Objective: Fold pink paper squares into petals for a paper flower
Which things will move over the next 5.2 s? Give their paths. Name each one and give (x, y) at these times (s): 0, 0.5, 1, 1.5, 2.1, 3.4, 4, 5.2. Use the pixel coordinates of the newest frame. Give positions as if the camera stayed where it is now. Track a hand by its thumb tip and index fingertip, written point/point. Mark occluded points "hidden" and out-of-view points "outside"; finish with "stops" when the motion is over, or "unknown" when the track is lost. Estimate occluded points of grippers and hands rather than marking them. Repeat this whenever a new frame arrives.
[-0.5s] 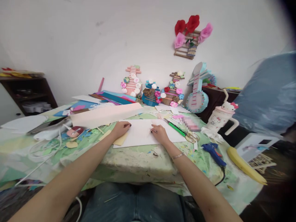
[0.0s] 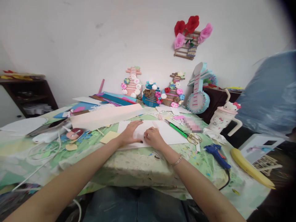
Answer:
left hand: (142, 139)/(143, 124) (137, 135)/(140, 137) (139, 131)/(140, 133) (140, 128)/(142, 131) (142, 129)/(144, 132) (143, 130)/(144, 130) (143, 130)/(144, 132) (143, 134)/(145, 135)
right hand: (147, 137)/(146, 136) (148, 136)/(144, 136) (151, 133)/(147, 133) (151, 129)/(147, 129) stops

